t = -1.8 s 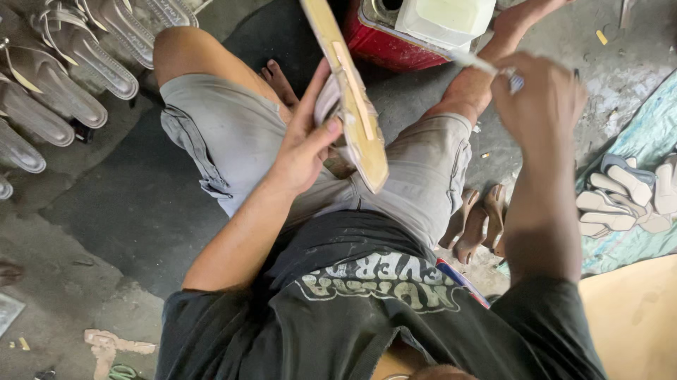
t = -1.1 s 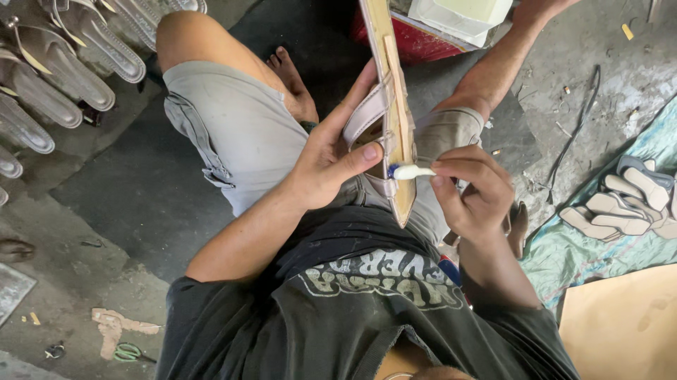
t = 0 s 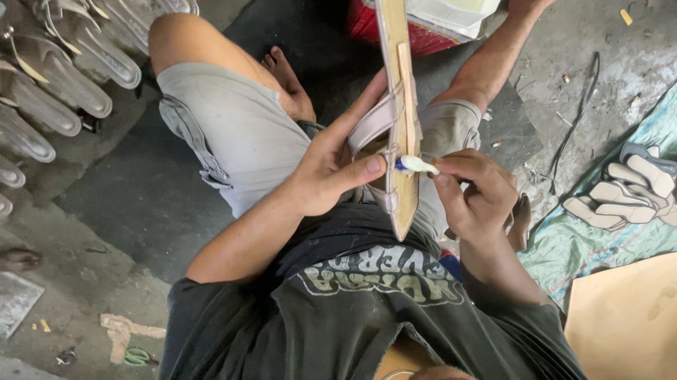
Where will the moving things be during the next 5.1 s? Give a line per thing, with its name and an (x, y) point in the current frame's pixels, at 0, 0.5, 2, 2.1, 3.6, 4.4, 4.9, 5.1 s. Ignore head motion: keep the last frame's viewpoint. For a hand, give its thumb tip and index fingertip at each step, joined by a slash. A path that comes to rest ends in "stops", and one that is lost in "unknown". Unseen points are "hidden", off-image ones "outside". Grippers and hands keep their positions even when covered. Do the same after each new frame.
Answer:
white and blue toothbrush: (429, 169) (452, 85) (552, 60) (557, 61) (501, 35) (503, 65) (411, 176) (421, 171)
multi-strap sandal with tan sole: (398, 116) (364, 114) outside outside hidden hidden hidden hidden
wide-band sandal with tan sole: hidden hidden hidden hidden outside (315, 133) (383, 141) (385, 142)
left hand: (382, 165)/(379, 84) (390, 192)/(369, 79) unknown
right hand: (441, 170)/(446, 163) (454, 121)/(430, 101) (497, 62)/(504, 60) (503, 59)/(509, 60) (504, 59)/(515, 47) (513, 80)/(513, 66) (424, 190)/(426, 179) (432, 183)/(435, 174)

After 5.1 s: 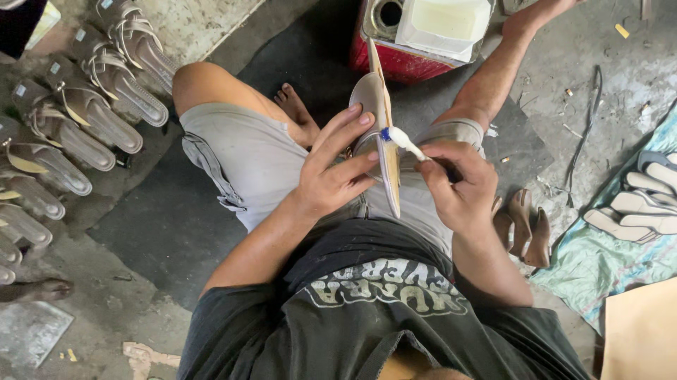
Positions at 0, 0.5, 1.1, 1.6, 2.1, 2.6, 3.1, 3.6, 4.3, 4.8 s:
white and blue toothbrush: (418, 153) (414, 187) (424, 169) (420, 167) (428, 165) (434, 174) (528, 68) (474, 104) (418, 141) (426, 167)
wide-band sandal with tan sole: (381, 127) (381, 132) (393, 157) (393, 158) (402, 177) (405, 197) (377, 169) (369, 154) (384, 154) (388, 166)
left hand: (380, 180)/(374, 152) (387, 174)/(367, 151) (395, 199)/(376, 155) (397, 206)/(375, 135) (397, 225)/(388, 130) (392, 229)/(390, 131) (338, 128)/(368, 110) (350, 149)/(337, 104) (372, 164)/(349, 86) (374, 178)/(364, 98)
right hand: (429, 164)/(430, 154) (424, 181)/(429, 173) (429, 175)/(437, 165) (428, 173)/(436, 164) (435, 164)/(446, 157) (442, 165)/(450, 158) (514, 93)/(508, 82) unknown

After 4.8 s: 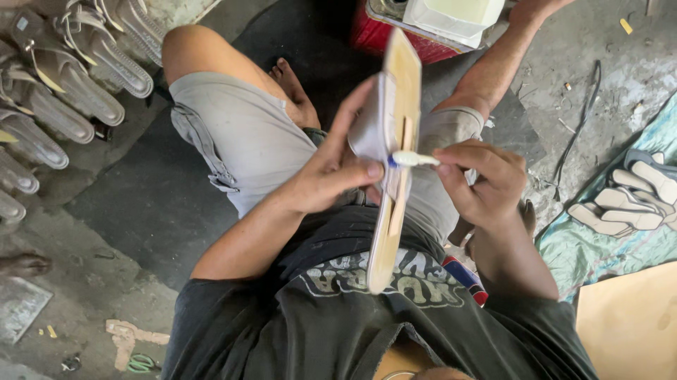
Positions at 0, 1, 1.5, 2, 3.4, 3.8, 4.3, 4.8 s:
white and blue toothbrush: (429, 160) (410, 185) (416, 142) (427, 165) (526, 133) outside (477, 90) (407, 149)
wide-band sandal with tan sole: (391, 158) (365, 141) (379, 140) (359, 109) (403, 107) (360, 99) (360, 112) (373, 116)
left hand: (375, 170)/(369, 81) (344, 151)/(334, 77) (363, 147)/(351, 74) (363, 133)/(314, 61) (390, 133)/(380, 76) (372, 148)/(344, 80) (368, 129)/(346, 114) (374, 134)/(360, 132)
right hand: (441, 159)/(447, 152) (426, 175)/(428, 167) (429, 146)/(436, 138) (443, 168)/(446, 161) (478, 133)/(490, 126) (494, 1)/outside (485, 103)/(485, 92) (419, 156)/(418, 148)

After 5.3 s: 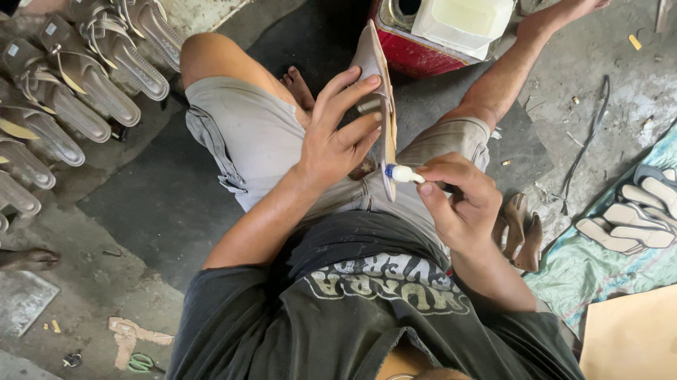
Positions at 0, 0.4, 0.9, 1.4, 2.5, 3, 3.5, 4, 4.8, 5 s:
white and blue toothbrush: (417, 177) (425, 173) (438, 144) (463, 99) (429, 156) (417, 171) (520, 117) (526, 29) (577, 42) (575, 69)
wide-band sandal with tan sole: (381, 111) (398, 127) (418, 155) (401, 161) (386, 146) (387, 132) (408, 87) (493, 114) outside outside
left hand: (381, 126)/(374, 113) (393, 157)/(389, 114) (404, 210)/(408, 127) (368, 180)/(396, 122) (373, 153)/(394, 99) (367, 136)/(391, 89) (342, 97)/(354, 55) (379, 108)/(372, 51) outside unknown
right hand: (422, 183)/(426, 175) (431, 176)/(436, 168) (445, 154)/(450, 146) (466, 119)/(472, 112) (434, 153)/(445, 149) (431, 165)/(435, 157) (480, 141)/(457, 140) (490, 83)/(463, 72) (559, 34)/(546, 33) (560, 57)/(550, 58)

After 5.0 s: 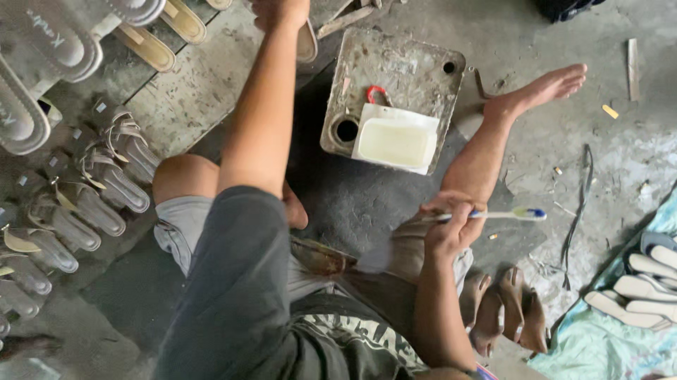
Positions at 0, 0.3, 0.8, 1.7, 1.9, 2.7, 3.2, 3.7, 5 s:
white and blue toothbrush: (484, 215) (495, 212) (491, 203) (462, 231) (435, 250) (403, 277) (392, 228) (376, 220) (361, 265)
wide-band sandal with tan sole: (280, 77) (312, 25) outside (266, 36) (266, 36) (266, 36) (266, 36) (266, 36) hidden
multi-strap sandal with tan sole: hidden hidden hidden (121, 151) (149, 172) (305, 265) (301, 254) (275, 235) (310, 243)
right hand: (469, 207)/(465, 201) (475, 202)/(478, 202) (471, 196)/(475, 195) (432, 225)/(439, 220) (397, 244)/(407, 242) (387, 289)/(392, 286) (390, 246)/(393, 240) (384, 237)/(382, 224) (375, 278)/(374, 267)

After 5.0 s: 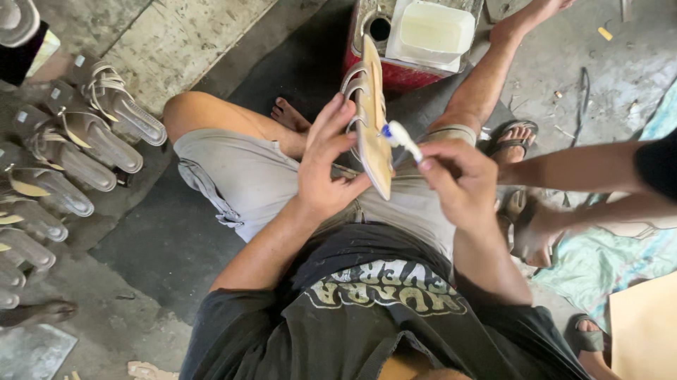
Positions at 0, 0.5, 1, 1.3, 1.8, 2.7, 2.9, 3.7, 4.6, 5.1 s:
white and blue toothbrush: (414, 150) (415, 151) (410, 171) (421, 168) (422, 164) (432, 175) (435, 180) (423, 160) (451, 101) (466, 23)
multi-strap sandal with tan sole: (370, 116) (378, 122) (387, 138) (395, 154) (400, 163) (407, 195) (405, 200) (383, 190) (355, 155) (357, 165)
left hand: (382, 169)/(352, 136) (386, 185)/(369, 154) (391, 194)/(371, 154) (393, 206)/(378, 154) (396, 217)/(375, 143) (394, 226)/(391, 128) (388, 218)/(388, 127) (352, 154)/(372, 102) (311, 108)/(362, 108) (331, 140)/(335, 104)
right hand: (429, 161)/(428, 150) (427, 162)/(430, 153) (421, 174)/(425, 168) (427, 172)/(432, 166) (430, 172)/(437, 166) (442, 165)/(447, 160) (446, 168)/(451, 164) (439, 156)/(442, 151) (459, 104)/(458, 95) (477, 34)/(467, 30)

